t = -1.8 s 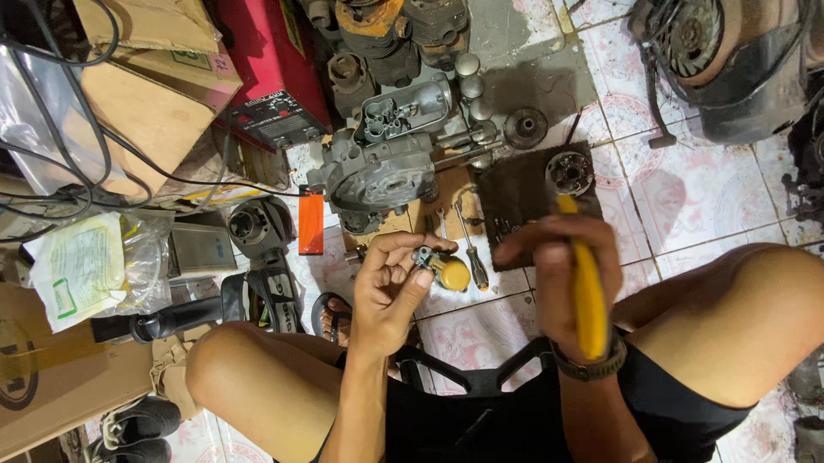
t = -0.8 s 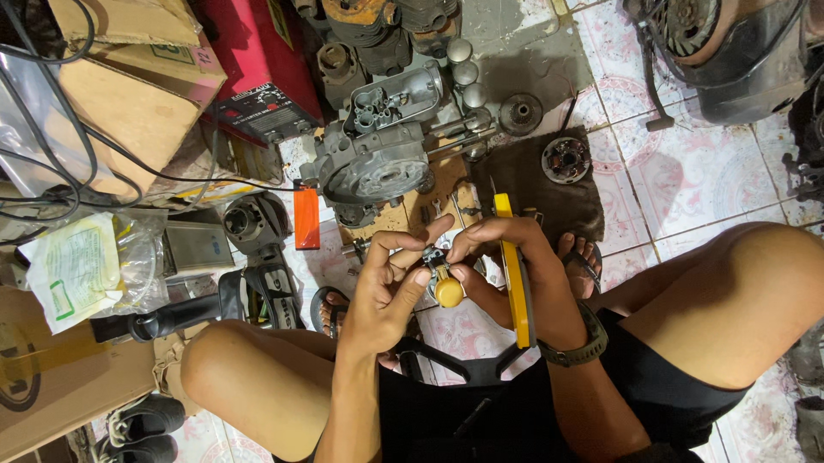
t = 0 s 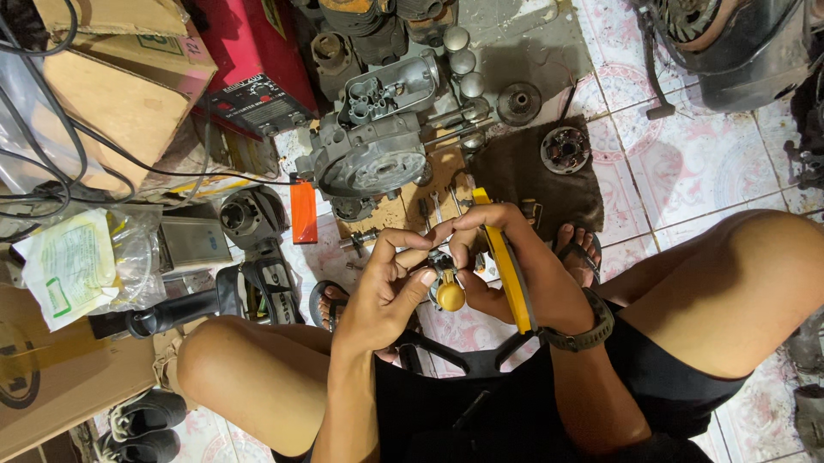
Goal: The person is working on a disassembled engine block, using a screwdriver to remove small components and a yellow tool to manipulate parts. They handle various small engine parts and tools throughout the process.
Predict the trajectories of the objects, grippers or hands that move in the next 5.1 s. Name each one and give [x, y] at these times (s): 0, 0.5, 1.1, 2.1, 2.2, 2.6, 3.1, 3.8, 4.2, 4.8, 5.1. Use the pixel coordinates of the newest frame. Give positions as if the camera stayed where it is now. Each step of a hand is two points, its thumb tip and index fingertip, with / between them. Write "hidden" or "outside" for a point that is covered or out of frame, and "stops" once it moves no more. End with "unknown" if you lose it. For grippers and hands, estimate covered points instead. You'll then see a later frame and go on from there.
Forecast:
yellow-handled pliers: [503, 257] [499, 257] [501, 252] [512, 243] [513, 244] [520, 244] [530, 245] [526, 249] [529, 245] [554, 218] [563, 225]
metal carburetor float cover: [439, 262] [439, 264] [443, 270] [440, 267] [439, 267] [446, 264] [455, 265] [453, 269] [452, 265] [471, 231] [479, 234]
yellow carburetor float: [449, 296] [448, 296] [451, 293] [450, 278] [449, 279] [456, 277] [462, 277] [460, 283] [459, 277] [480, 245] [490, 247]
left hand: [430, 276]/[428, 249] [432, 275]/[430, 247] [430, 271]/[437, 262] [461, 314]/[442, 249] [459, 303]/[442, 251] [461, 297]/[450, 246] [470, 301]/[458, 248] [469, 308]/[459, 253] [468, 300]/[456, 245] [484, 265]/[476, 210] [495, 269]/[487, 214]
right hand: [458, 270]/[458, 219] [456, 274]/[454, 224] [458, 271]/[456, 219] [460, 254]/[471, 203] [460, 256]/[471, 206] [475, 251]/[484, 205] [477, 255]/[492, 209] [475, 260]/[488, 220] [478, 252]/[494, 216] [494, 221]/[519, 186] [508, 223]/[529, 192]

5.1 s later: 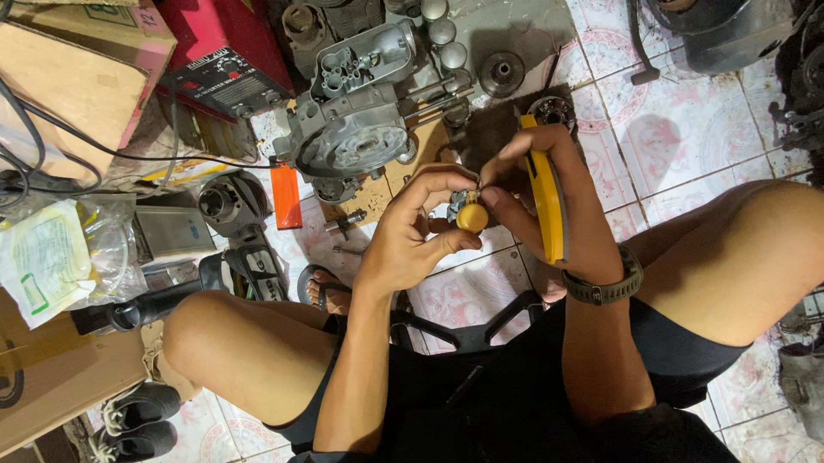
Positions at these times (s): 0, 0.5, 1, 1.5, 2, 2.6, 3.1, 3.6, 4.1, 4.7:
yellow-handled pliers: [545, 189] [544, 189] [562, 183] [544, 152] [506, 170] [496, 175] [535, 129] [501, 154] [509, 152] [519, 155]
metal carburetor float cover: [461, 205] [459, 207] [475, 199] [469, 167] [456, 180] [463, 179] [471, 181] stops
yellow carburetor float: [472, 217] [469, 221] [485, 211] [474, 176] [463, 183] [469, 181] [483, 182] hidden hidden [499, 168]
left hand: [479, 240]/[469, 183] [472, 239]/[464, 187] [490, 231]/[483, 179] [480, 189]/[470, 156] [467, 192]/[458, 171] [473, 189]/[464, 171] [497, 192]/[480, 168] [494, 184]/[472, 162] [494, 186]/[473, 163] [487, 176]/[487, 171]
right hand: [489, 191]/[509, 156] [483, 195]/[513, 157] [506, 184]/[532, 153] [527, 152]/[543, 129] [509, 174]/[508, 160] [502, 182]/[495, 163] [502, 139]/[513, 131] [486, 180]/[495, 145] [491, 173]/[500, 135] [499, 171]/[513, 139]

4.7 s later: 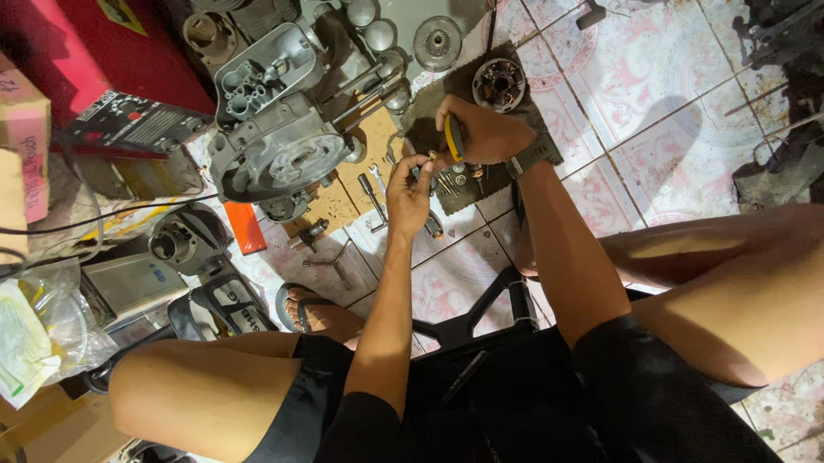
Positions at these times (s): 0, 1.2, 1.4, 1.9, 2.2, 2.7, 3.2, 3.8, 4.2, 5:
yellow-handled pliers: [453, 139] [473, 130] [473, 132] [469, 174] [464, 180] [484, 159] [501, 136] [494, 130] [487, 118] [481, 115]
metal carburetor float cover: [418, 171] [422, 169] [421, 168] [417, 174] [414, 183] [427, 186] [444, 197] [423, 158] stops
yellow carburetor float: [435, 157] [460, 161] [460, 162] [474, 157] stops
left hand: [430, 164]/[429, 159] [426, 171]/[431, 191] [435, 171]/[434, 196] [426, 173]/[419, 168] [428, 180]/[419, 172] [439, 188]/[428, 173] [450, 209]/[441, 189] [430, 160]/[417, 145] [428, 170]/[416, 172] [424, 174]/[419, 178]
right hand: [435, 161]/[443, 123] [460, 156]/[472, 135] [461, 158]/[474, 134] [462, 185]/[475, 167] [464, 193]/[467, 181] [475, 158]/[490, 148] [497, 136]/[511, 128] [490, 131]/[502, 123] [489, 122]/[495, 113] [481, 118]/[487, 105]

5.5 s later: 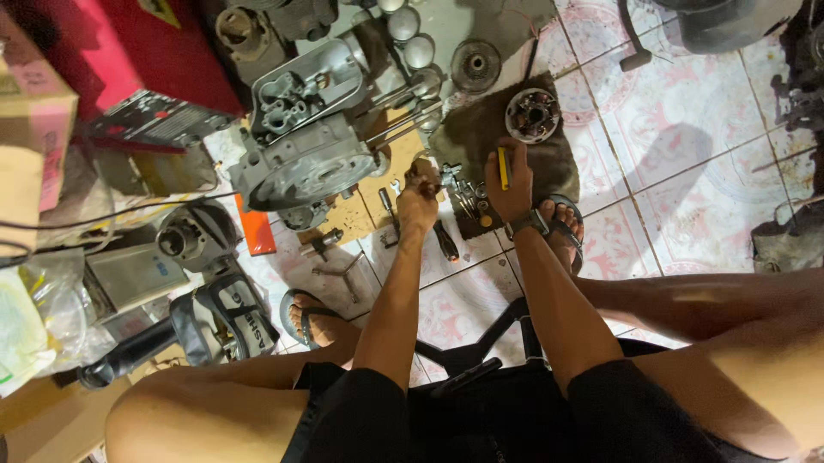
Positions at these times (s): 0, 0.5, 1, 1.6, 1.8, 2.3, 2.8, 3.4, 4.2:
yellow-handled pliers: [503, 167] [468, 149] [418, 175] [407, 200] [397, 213] stops
metal carburetor float cover: [431, 180] [382, 215] [349, 242] [363, 253] [367, 256] [367, 242] [333, 227] [245, 130] [230, 127]
metal socket wrench: [389, 212] [389, 212] [389, 212] [389, 212] [389, 212] [383, 208] [355, 209] [224, 64] [205, 84]
left hand: [432, 182]/[428, 182] [386, 211]/[383, 205] [354, 239]/[356, 237] [367, 250]/[367, 247] [372, 250]/[372, 249] [369, 244]/[370, 235] [345, 243]/[344, 227] [232, 129]/[247, 115] [242, 124]/[243, 105]
right hand: [495, 153]/[501, 141] [486, 159]/[501, 147] [441, 208]/[449, 202] [396, 235]/[410, 228] [384, 244]/[389, 235] [377, 248]/[382, 231] [366, 201]/[367, 186] [225, 89]/[221, 74] [202, 99]/[214, 93]

